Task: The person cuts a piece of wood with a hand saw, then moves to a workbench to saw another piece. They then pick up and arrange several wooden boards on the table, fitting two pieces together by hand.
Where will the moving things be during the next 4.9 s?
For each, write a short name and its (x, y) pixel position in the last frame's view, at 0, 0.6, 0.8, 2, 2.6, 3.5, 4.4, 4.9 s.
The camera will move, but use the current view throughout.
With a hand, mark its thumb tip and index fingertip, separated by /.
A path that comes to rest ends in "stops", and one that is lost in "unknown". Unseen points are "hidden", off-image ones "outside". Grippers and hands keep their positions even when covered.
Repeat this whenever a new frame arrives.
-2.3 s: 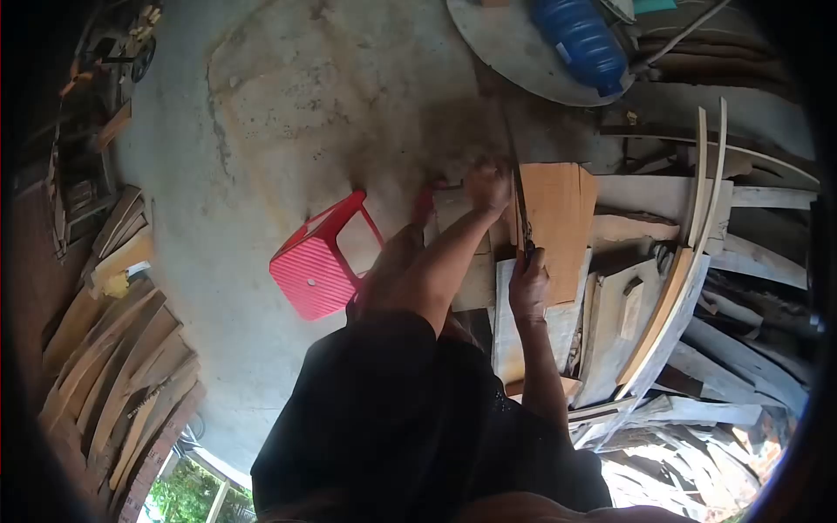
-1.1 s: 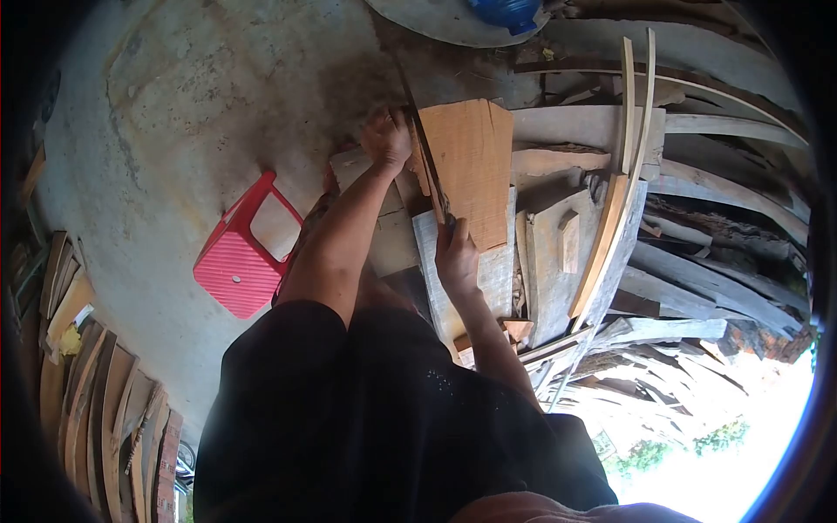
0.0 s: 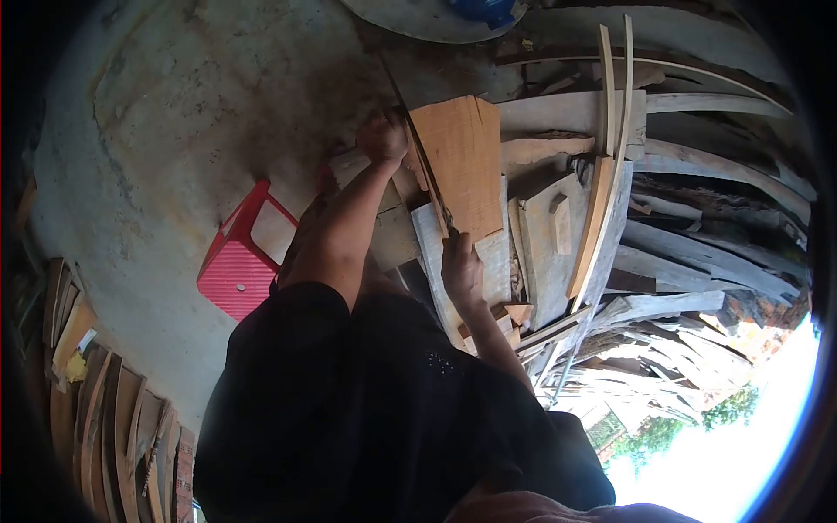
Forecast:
hand saw with black handle: (425, 163) (436, 185) (418, 140) (434, 174) (446, 180) (418, 140) (430, 185) (424, 180)
right hand: (446, 242)/(456, 244) (457, 278)/(467, 278) (440, 222)/(449, 223) (457, 252)/(467, 252) (476, 261)/(484, 264) (434, 193)/(442, 193) (447, 241)/(456, 237) (436, 245)/(446, 244)

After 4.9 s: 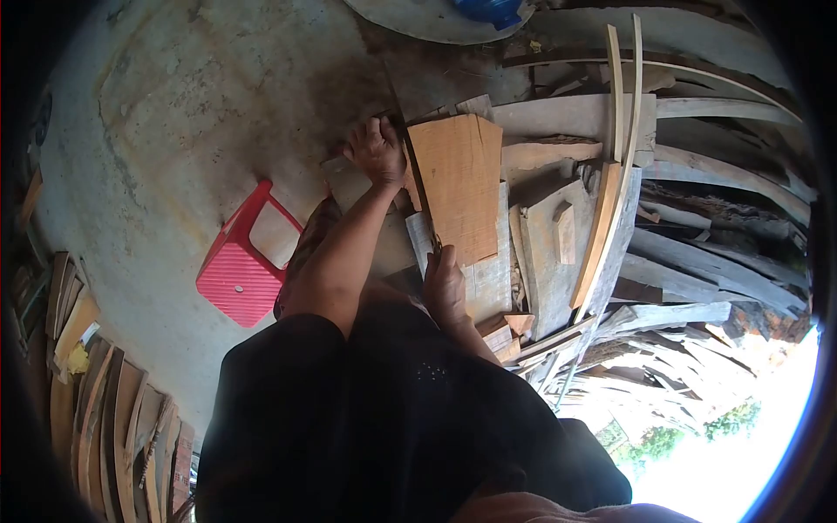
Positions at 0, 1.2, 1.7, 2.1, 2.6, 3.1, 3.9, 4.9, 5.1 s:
hand saw with black handle: (418, 186) (421, 188) (427, 206) (426, 197) (428, 208) (429, 208) (426, 202) (425, 192) (414, 155)
right hand: (429, 255)/(440, 254) (432, 260)/(442, 256) (443, 287)/(454, 284) (442, 277)/(455, 275) (444, 285)/(452, 284) (444, 288)/(456, 287) (440, 283)/(451, 282) (439, 271)/(448, 270) (422, 209)/(434, 209)

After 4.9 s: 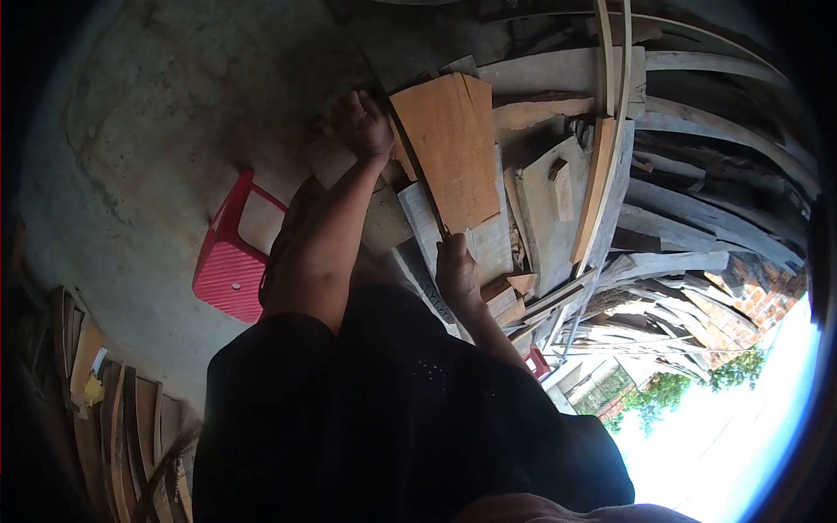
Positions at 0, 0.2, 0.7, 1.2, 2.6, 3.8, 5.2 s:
hand saw with black handle: (415, 165) (399, 128) (418, 164) (439, 159) (416, 161) (420, 175) (408, 126)
right hand: (438, 245)/(448, 243) (415, 183)/(427, 182) (450, 240)/(459, 240) (455, 246)/(463, 243) (440, 233)/(449, 229) (447, 247)/(457, 243) (417, 181)/(424, 176)

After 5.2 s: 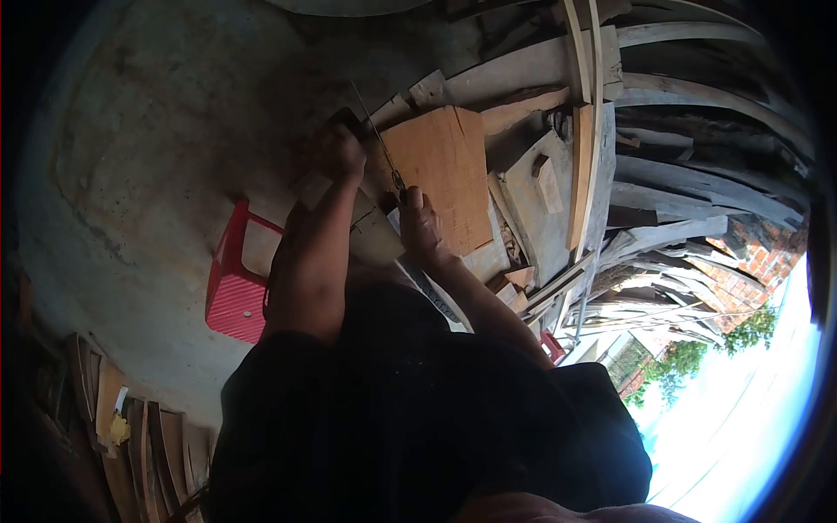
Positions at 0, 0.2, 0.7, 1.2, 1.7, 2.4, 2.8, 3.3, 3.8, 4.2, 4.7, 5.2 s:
hand saw with black handle: (386, 152) (384, 143) (471, 140) (508, 230) (515, 271) (385, 378) (194, 370) (75, 322) (37, 336) hidden hidden hidden
tapered orange-brown wooden board: (441, 170) (437, 167) (437, 159) (448, 178) (530, 253) (508, 307) (436, 333) (170, 401) (82, 385) (53, 379) hidden hidden
left hand: (342, 128)/(332, 130) (337, 125)/(333, 130) (382, 125)/(359, 116) (440, 121)/(414, 117) (492, 252)/(538, 226) (499, 298)/(523, 304) (453, 340)/(470, 339) (183, 416)/(193, 421) (85, 397)/(92, 397) (56, 389)/(61, 391) unknown
right hand: (401, 204)/(408, 197) (406, 197)/(413, 189) (458, 233)/(469, 228) (477, 296)/(482, 294) (438, 309)/(442, 313) (305, 370)/(304, 375) (145, 337)/(142, 343) (53, 289)/(52, 290) unknown

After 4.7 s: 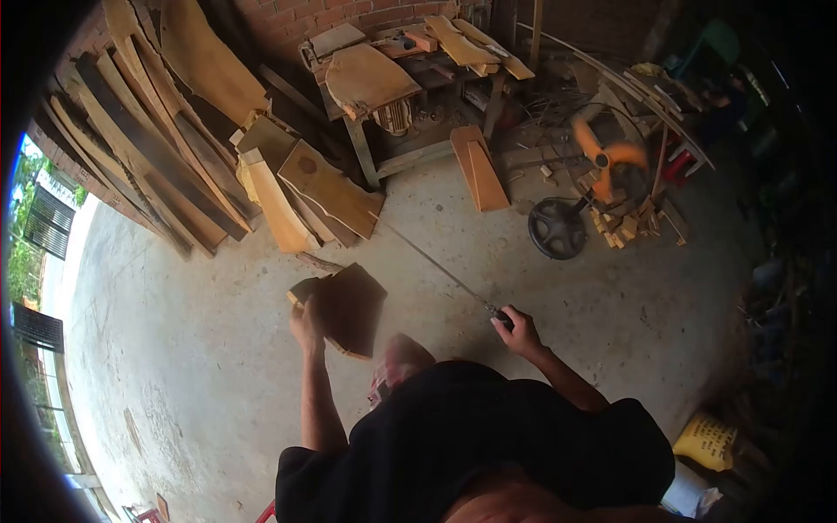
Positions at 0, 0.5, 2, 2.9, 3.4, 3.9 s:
hand saw with black handle: (451, 277) (379, 98) (363, 68) (358, 66) (367, 72) (369, 77)
tapered orange-brown wooden board: (345, 309) (316, 140) (343, 93) (339, 95) stops
left hand: (311, 296)/(313, 302) (294, 130)/(291, 135) (363, 81)/(347, 86) unknown
right hand: (495, 321)/(501, 314) (425, 120)/(431, 117) (396, 63)/(396, 63) (385, 60)/(385, 60) (396, 66)/(396, 63) (400, 68)/(400, 66)

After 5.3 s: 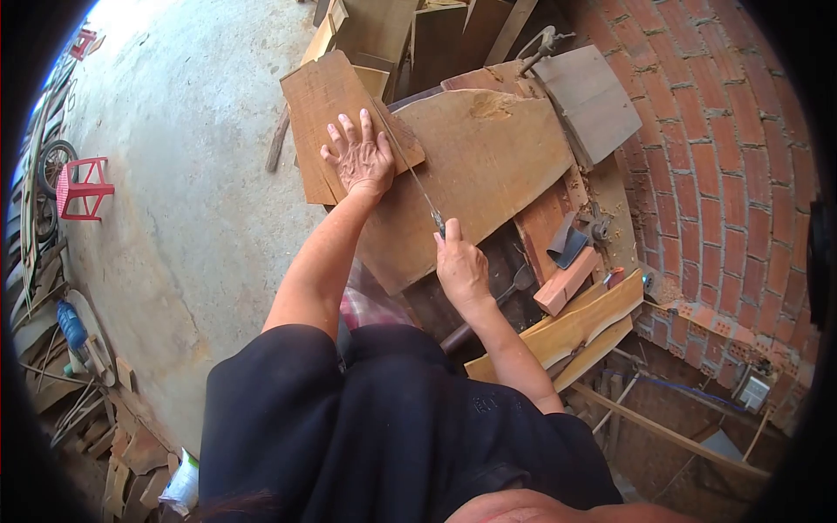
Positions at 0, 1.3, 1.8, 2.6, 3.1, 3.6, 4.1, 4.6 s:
hand saw with black handle: (413, 175) (416, 171) (397, 144) (411, 165) (403, 151) (408, 166) (417, 183) (413, 177)
right hand: (436, 238)/(449, 234) (438, 220)/(448, 219) (409, 174)/(420, 172) (422, 197)/(434, 194) (413, 183)/(426, 182) (418, 206)/(430, 203) (441, 251)/(452, 247) (427, 227)/(440, 224)

